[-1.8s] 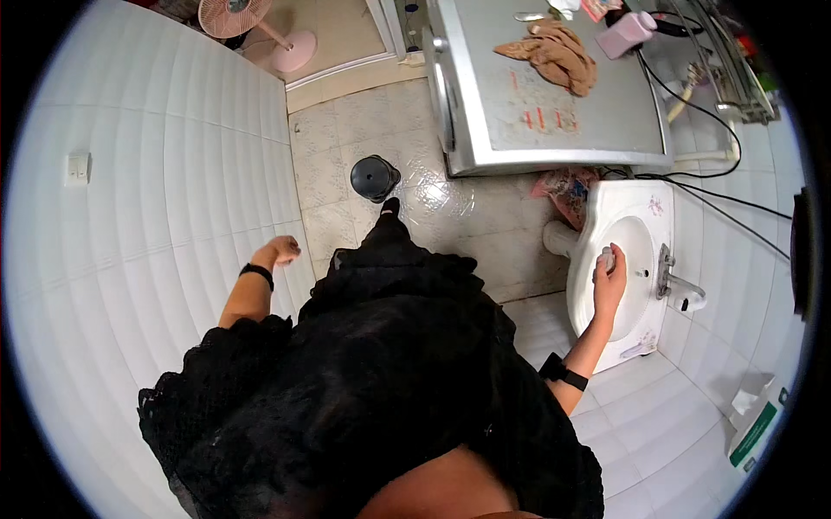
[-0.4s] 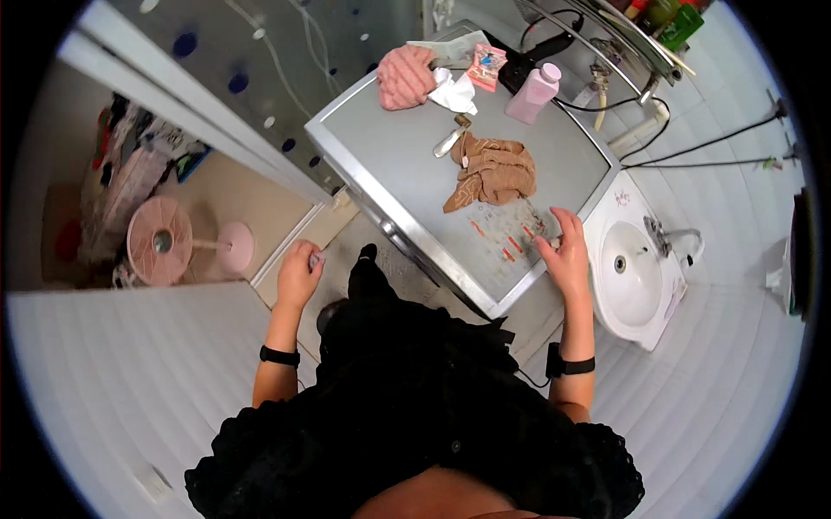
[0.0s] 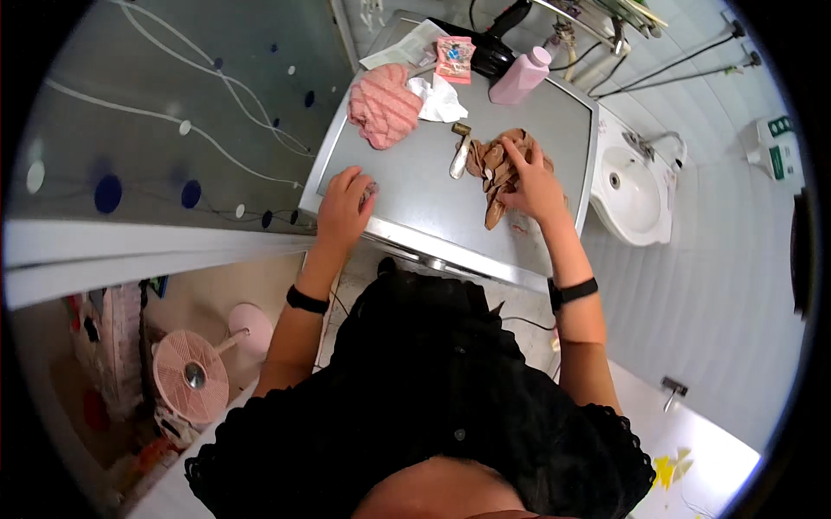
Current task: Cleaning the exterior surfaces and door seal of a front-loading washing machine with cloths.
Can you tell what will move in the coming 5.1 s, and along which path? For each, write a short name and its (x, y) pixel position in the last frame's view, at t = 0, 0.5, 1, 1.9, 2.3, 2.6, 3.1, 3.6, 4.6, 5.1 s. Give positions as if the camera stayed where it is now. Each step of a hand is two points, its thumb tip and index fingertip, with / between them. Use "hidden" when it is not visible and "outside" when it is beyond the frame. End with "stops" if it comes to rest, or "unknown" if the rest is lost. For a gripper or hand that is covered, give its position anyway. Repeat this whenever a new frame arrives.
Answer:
beige cleaning cloth: hidden hidden hidden hidden (581, 101) (595, 112) (577, 126) (599, 101) (583, 180) (593, 151)
purple-grey cleaning cloth: (370, 192) (363, 179) (357, 178) (349, 182) (344, 183) (348, 180) stops
brown towel: (504, 169) (539, 205) (498, 212) stops
pink bottle: (521, 77) (521, 77) (521, 77) (542, 61) (529, 71) stops
left hand: (369, 194)/(367, 177) (367, 179)/(366, 165) (365, 176)/(361, 163) (358, 178)/(356, 165) stops
right hand: (506, 195)/(508, 136) (557, 221)/(571, 195) (524, 93)/(569, 86) (528, 60)/(553, 67) (577, 91)/(578, 100) (594, 103)/(604, 111) (579, 128)/(585, 117) (597, 103)/(601, 96) (572, 199)/(581, 182) (587, 165)/(593, 151)

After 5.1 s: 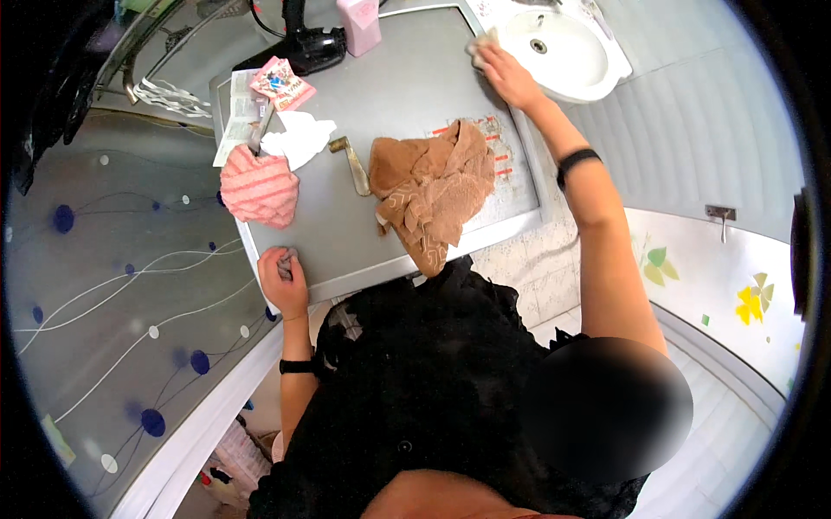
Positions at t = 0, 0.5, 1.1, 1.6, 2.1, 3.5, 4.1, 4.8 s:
beige cleaning cloth: (482, 44) (564, 218) (464, 75) (507, 176) (489, 96) (384, 207) (529, 192) (543, 179)
purple-grey cleaning cloth: (286, 263) (287, 263) (294, 264) hidden hidden (271, 328) (296, 310) (402, 185)
brown towel: (432, 188) (432, 188) (432, 188) (425, 179) (384, 196) (272, 277) (310, 251) (418, 143)
left hand: (292, 254)/(282, 246) (293, 253)/(284, 247) (294, 250)/(294, 254) (454, 218)/(447, 157) (356, 214)/(342, 186) (246, 292)/(232, 264) (284, 266)/(270, 232) (409, 134)/(391, 110)
right hand: (486, 64)/(483, 44) (570, 243)/(558, 228) (469, 100)/(458, 77) (500, 221)/(499, 193) (473, 127)/(474, 97) (401, 266)/(382, 233) (540, 229)/(540, 208) (549, 193)/(546, 179)

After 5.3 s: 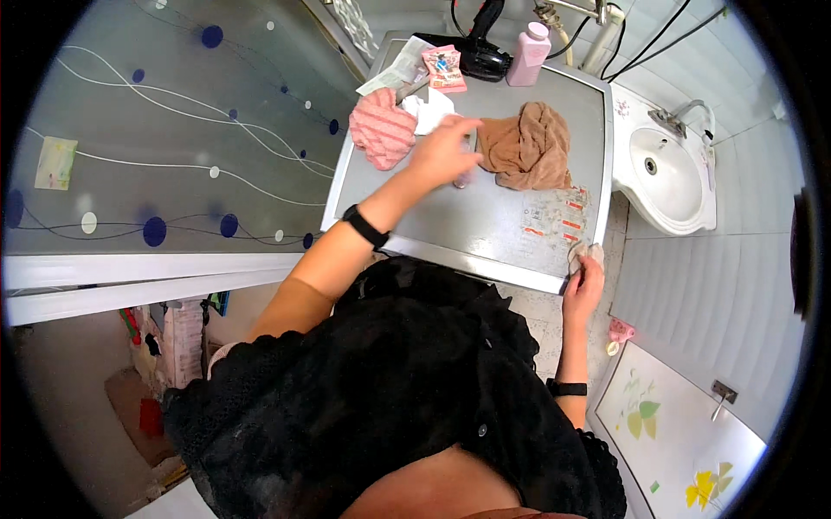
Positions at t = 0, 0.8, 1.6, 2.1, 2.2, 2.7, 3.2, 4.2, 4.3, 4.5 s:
beige cleaning cloth: (586, 256) (587, 253) (585, 252) (584, 255) (584, 254) (586, 253) (585, 254) (587, 253) (587, 253) (562, 220)
purple-grey cleaning cloth: (462, 178) (331, 146) (375, 116) (398, 102) (374, 72) (410, 99) (440, 125) (441, 117) stops
pink striped towel: (382, 127) (369, 111) (520, 108) stops
crumpled white tissue: (430, 112) (430, 112) (448, 116) (402, 68) (373, 44) (378, 76) (386, 76) stops
left hand: (472, 151)/(472, 118) (340, 109)/(328, 83) (446, 113)/(443, 87) (394, 77)/(384, 71) (370, 50)/(359, 45) (425, 79)/(420, 63) (448, 107)/(447, 94) (473, 84)/(475, 61) (473, 87)/(474, 61) (449, 100)/(444, 71)
right hand: (580, 269)/(582, 254) (578, 267)/(581, 251) (576, 269)/(578, 252) (577, 268)/(579, 252) (577, 269)/(579, 252) (576, 270)/(579, 252) (576, 269)/(578, 252) (579, 266)/(580, 250) (579, 265)/(580, 249) (567, 233)/(564, 216)

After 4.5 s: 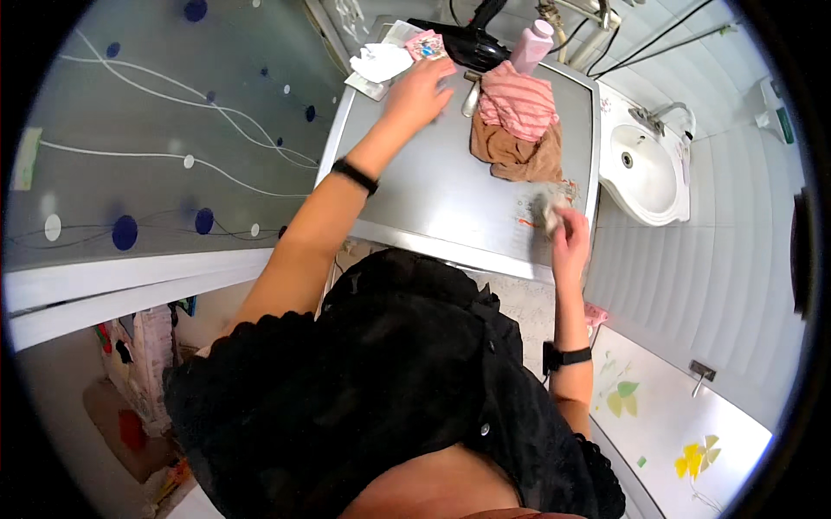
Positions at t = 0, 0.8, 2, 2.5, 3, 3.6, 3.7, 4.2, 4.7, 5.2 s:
beige cleaning cloth: (554, 211) (344, 170) (350, 100) (546, 241) (406, 181) (505, 193) (530, 195) (612, 123) (601, 97) (596, 101)
purple-grey cleaning cloth: (439, 104) (334, 183) (324, 185) (335, 202) (339, 204) (335, 208) stops
left hand: (447, 89)/(445, 59) (338, 177)/(332, 166) (305, 179)/(304, 172) (312, 178)/(315, 171) (322, 179)/(324, 173) (318, 178)/(321, 174) stops
right hand: (559, 224)/(557, 208) (367, 186)/(351, 173) (351, 151)/(347, 120) (523, 277)/(532, 249) (403, 243)/(397, 204) (492, 238)/(503, 205) (509, 232)/(520, 201) (596, 138)/(608, 125) (580, 111)/(589, 97) (591, 123)/(594, 104)

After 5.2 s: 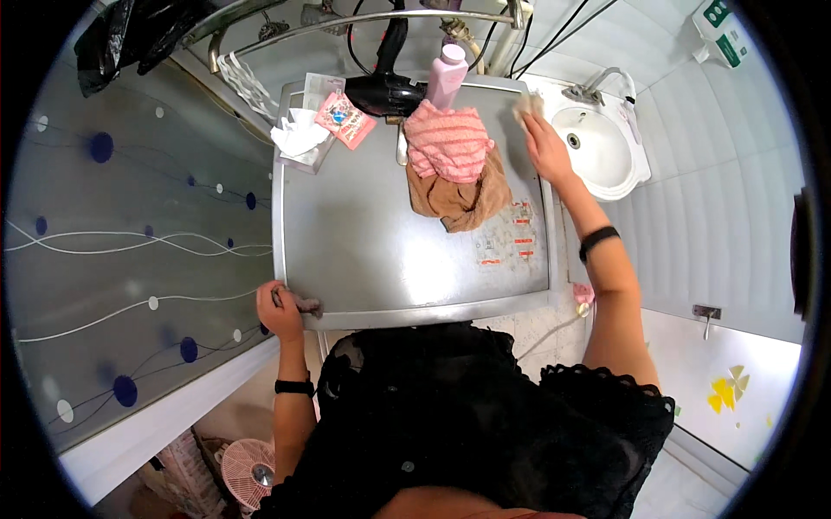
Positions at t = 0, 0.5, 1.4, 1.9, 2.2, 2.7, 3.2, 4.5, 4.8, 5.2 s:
beige cleaning cloth: (528, 106) (512, 92) (550, 175) (586, 278) (553, 197) (549, 176) (561, 273) (523, 281) (433, 281) (489, 260)
purple-grey cleaning cloth: (304, 304) (302, 307) (303, 301) (304, 300) (304, 301) (303, 299) (306, 301) (309, 301) (314, 300) (264, 219)
left hand: (278, 283)/(278, 279) (275, 286)/(276, 282) (278, 280)/(279, 275) (282, 279)/(281, 274) (281, 280)/(281, 275) (281, 276)/(280, 272) (284, 278)/(284, 272) (289, 281)/(288, 275) (292, 278)/(287, 270) (241, 200)/(233, 191)
right hand: (529, 132)/(527, 110) (505, 113)/(513, 108) (536, 202)/(542, 178) (566, 301)/(582, 279) (535, 222)/(548, 198) (534, 198)/(546, 174) (539, 298)/(555, 274) (491, 314)/(518, 287) (446, 326)/(435, 296) (486, 301)/(486, 271)

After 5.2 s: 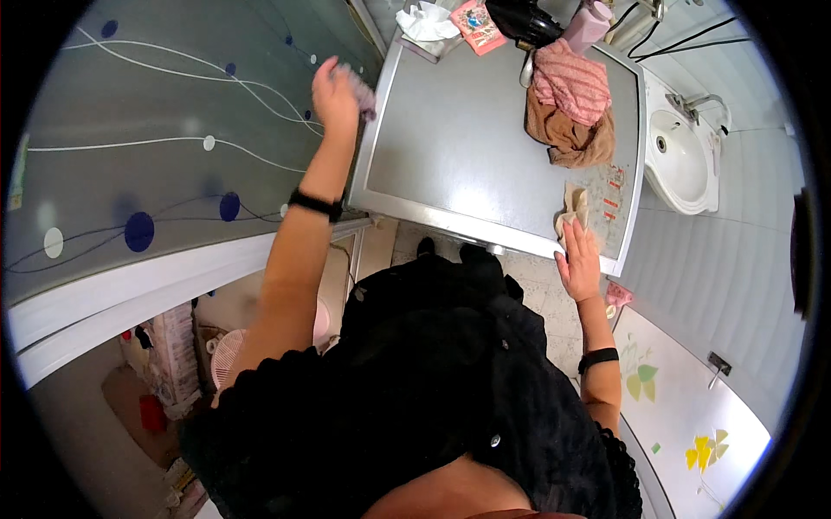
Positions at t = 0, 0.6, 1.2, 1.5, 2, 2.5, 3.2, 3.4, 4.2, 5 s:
beige cleaning cloth: (573, 209) (570, 208) (570, 204) (572, 206) (579, 205) (570, 195) (574, 204) (573, 205) (568, 206) (561, 192)
purple-grey cleaning cloth: (360, 93) (384, 75) (408, 59) (356, 144) (393, 190) (386, 135) (419, 28) (414, 19) hidden (398, 68)
clear plastic package: (430, 43) (430, 43) (430, 43) (430, 43) (430, 43) (430, 43) (430, 43) (430, 43) (439, 35) (448, 55)
left hand: (342, 67)/(334, 59) (379, 137)/(362, 115) (409, 64)/(407, 46) (392, 164)/(399, 144) (395, 214)/(399, 189) (383, 151)/(366, 128) (409, 26)/(410, 20) (413, 12)/(427, 15) (428, 3)/outside (394, 79)/(381, 57)
right hand: (557, 249)/(567, 218) (555, 251)/(565, 219) (555, 250)/(564, 218) (556, 250)/(566, 218) (562, 246)/(570, 216) (548, 237)/(561, 205) (552, 245)/(565, 212) (550, 250)/(563, 218) (541, 248)/(557, 215) (542, 236)/(554, 203)

